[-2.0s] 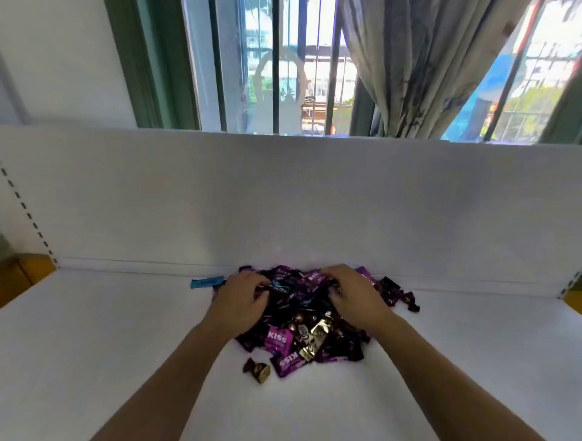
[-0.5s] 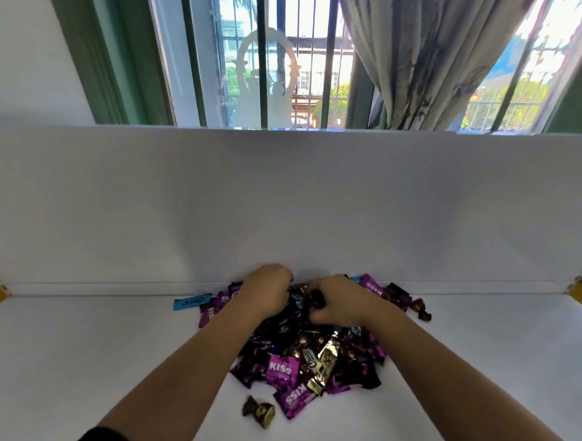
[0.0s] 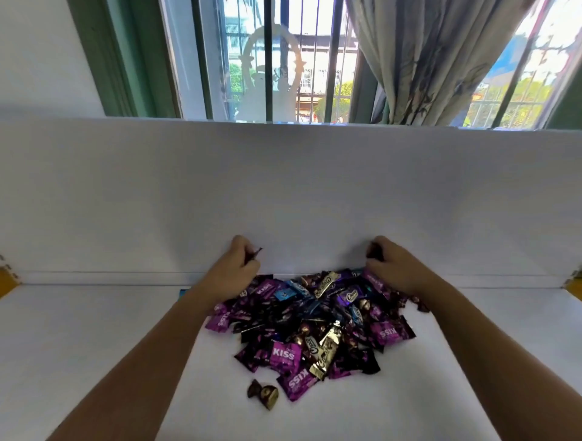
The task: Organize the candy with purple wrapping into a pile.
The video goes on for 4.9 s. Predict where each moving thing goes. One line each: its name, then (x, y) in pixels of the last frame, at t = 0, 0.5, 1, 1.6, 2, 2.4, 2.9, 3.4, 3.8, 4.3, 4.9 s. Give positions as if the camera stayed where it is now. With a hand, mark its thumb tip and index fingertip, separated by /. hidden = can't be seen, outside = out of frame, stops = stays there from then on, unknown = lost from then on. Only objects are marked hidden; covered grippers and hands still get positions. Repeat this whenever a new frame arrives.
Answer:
bunch of purple KISS candies: (252, 256) (261, 287) (242, 288) (218, 307) (234, 319) (210, 308) (259, 314) (232, 304) (257, 352) (260, 360) (244, 320)
bunch of purple KISS candies: (375, 251) (381, 281) (402, 316) (395, 315) (267, 358) (315, 321) (359, 325) (336, 407) (309, 398) (316, 385) (338, 288)
left hand: (255, 261)/(252, 256) (274, 297)/(263, 299) (244, 294)/(242, 297) (225, 313)/(212, 301) (243, 334)/(233, 312) (218, 324)/(210, 317) (262, 326)/(263, 313) (244, 312)/(239, 307) (265, 367)/(261, 350) (264, 383)/(258, 367) (253, 335)/(250, 323)
right hand: (365, 261)/(366, 254) (370, 288)/(374, 284) (403, 345)/(401, 335) (377, 340)/(377, 321) (267, 368)/(264, 346) (299, 341)/(297, 310) (335, 345)/(337, 321) (328, 425)/(324, 402) (316, 415)/(290, 362) (309, 407)/(298, 381) (308, 307)/(318, 291)

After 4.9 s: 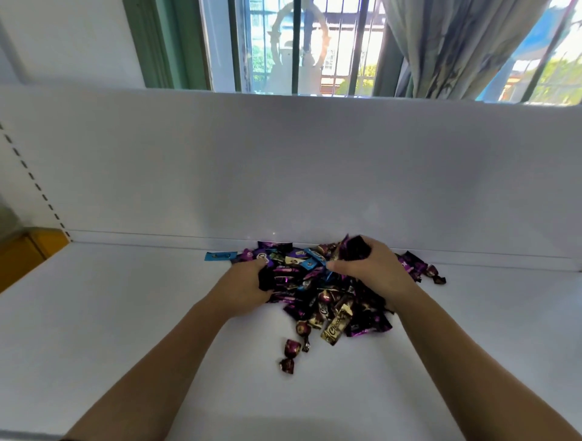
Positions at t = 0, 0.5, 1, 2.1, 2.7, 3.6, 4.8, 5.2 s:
bunch of purple KISS candies: (266, 277) (263, 280) (236, 261) (235, 267) (157, 271) (125, 279) (85, 267) (85, 267)
bunch of purple KISS candies: (354, 249) (310, 272) (320, 247) (303, 241) (197, 271) (142, 265) (124, 265) (124, 265)
left hand: (273, 290)/(272, 281) (269, 294)/(266, 276) (247, 272)/(243, 260) (240, 285)/(233, 268) (159, 270)/(146, 260) (104, 235)/(116, 233) (194, 253)/(203, 247) (255, 265)/(261, 255)
right hand: (325, 263)/(335, 252) (307, 287)/(307, 263) (306, 266)/(314, 252) (294, 257)/(298, 243) (157, 261)/(177, 253) (123, 226)/(119, 229) (249, 249)/(255, 252) (257, 274)/(276, 258)

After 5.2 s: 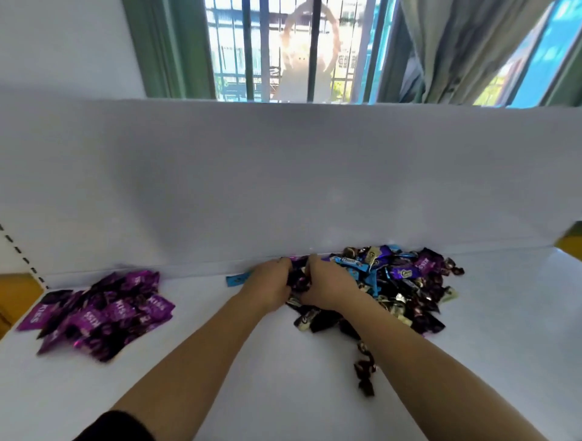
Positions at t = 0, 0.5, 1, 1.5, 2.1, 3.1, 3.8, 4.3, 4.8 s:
handful of purple KISS candies: (293, 275) (291, 249) (305, 267) (319, 300) (299, 283) (309, 267) (311, 270) (301, 261) (328, 264)
handful of purple KISS candies: (305, 276) (351, 248) (332, 307) (363, 268) (348, 293) (343, 281) (326, 275) (350, 255) (357, 273)
left hand: (287, 283)/(290, 271) (290, 260)/(292, 242) (305, 271)/(298, 263) (339, 323)/(325, 312) (305, 292)/(301, 296) (330, 287)/(313, 271) (321, 286)/(313, 285) (310, 274)/(303, 266) (332, 279)/(327, 276)
right hand: (296, 293)/(310, 272) (335, 258)/(344, 257) (326, 319)/(325, 310) (350, 255)/(350, 261) (334, 311)/(364, 294) (345, 288)/(338, 285) (324, 279)/(326, 263) (357, 252)/(356, 254) (344, 284)/(357, 279)

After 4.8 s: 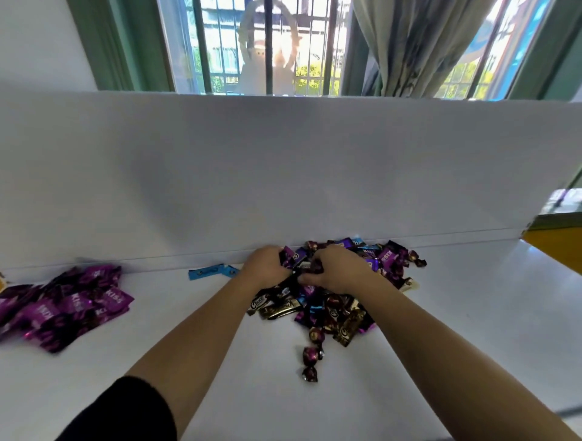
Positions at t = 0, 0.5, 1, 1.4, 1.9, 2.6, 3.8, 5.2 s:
handful of purple KISS candies: (289, 257) (282, 242) (273, 257) (266, 259) (324, 280) (332, 251) (383, 240) (353, 221)
handful of purple KISS candies: (315, 266) (320, 251) (305, 306) (331, 247) (378, 290) (408, 288) (399, 254) (393, 227)
left hand: (292, 272)/(288, 269) (287, 265)/(284, 258) (289, 290)/(272, 274) (285, 286)/(271, 272) (336, 310)/(336, 294) (356, 274)/(343, 262) (398, 251)/(390, 249) (377, 220)/(361, 213)
right hand: (301, 276)/(316, 271) (314, 263)/(318, 256) (314, 313)/(290, 301) (320, 253)/(321, 252) (376, 318)/(376, 299) (408, 306)/(404, 304) (402, 259)/(415, 261) (397, 241)/(405, 239)

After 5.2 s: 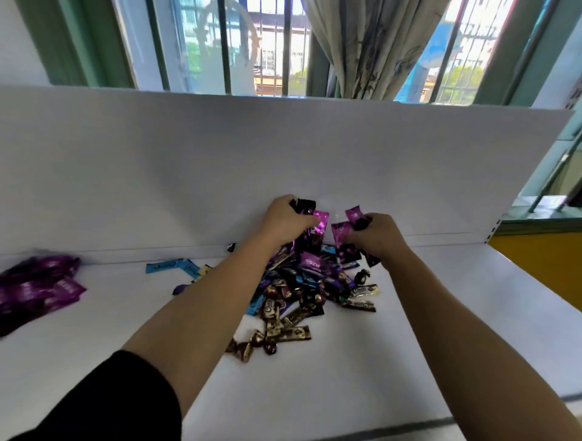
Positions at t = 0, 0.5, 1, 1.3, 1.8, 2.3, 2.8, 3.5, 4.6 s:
handful of purple KISS candies: (310, 221) (199, 243) (65, 274) (48, 280) (44, 301) (48, 302) (12, 303) stops
handful of purple KISS candies: (352, 228) (251, 237) (111, 268) (92, 291) (87, 297) (87, 296) (63, 289) stops
pile of assorted wrapped candies: (296, 286) (296, 286) (296, 286) (296, 286) (296, 286) (296, 286) (296, 286) (296, 286) (284, 298)
left hand: (322, 220)/(308, 212) (193, 238)/(185, 232) (46, 268)/(31, 254) (25, 270)/(9, 262) outside outside (200, 265)/(202, 258) (293, 263)/(294, 251) (271, 252)/(267, 248)
right hand: (344, 241)/(353, 239) (210, 257)/(225, 248) (39, 282)/(87, 256) (26, 281)/(68, 252) (12, 288)/(57, 254) (33, 284)/(61, 254) (275, 248)/(278, 241) (335, 243)/(341, 235) (300, 287)/(295, 276)

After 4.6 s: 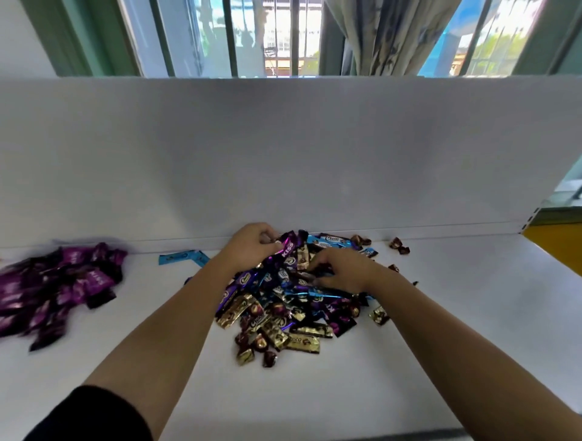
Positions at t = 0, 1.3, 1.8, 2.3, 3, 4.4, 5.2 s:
pile of assorted wrapped candies: (296, 291) (294, 288) (294, 290) (295, 295) (289, 293) (293, 294) (308, 294)
purple KISS candy packet: (340, 321) (340, 321) (340, 321) (340, 321) (326, 278) hidden hidden
purple KISS candy packet: hidden hidden (352, 292) (367, 283) (372, 234) hidden hidden
left hand: (282, 243)/(278, 239) (264, 271)/(272, 253) (294, 295)/(309, 277) (306, 284)/(319, 276) (332, 246)/(330, 254) (239, 300)/(256, 276) (274, 295)/(298, 277)
right hand: (312, 280)/(307, 268) (323, 268)/(305, 258) (347, 304)/(341, 298) (360, 288)/(353, 281) (357, 239)/(355, 231) (311, 302)/(284, 288) (337, 297)/(311, 274)

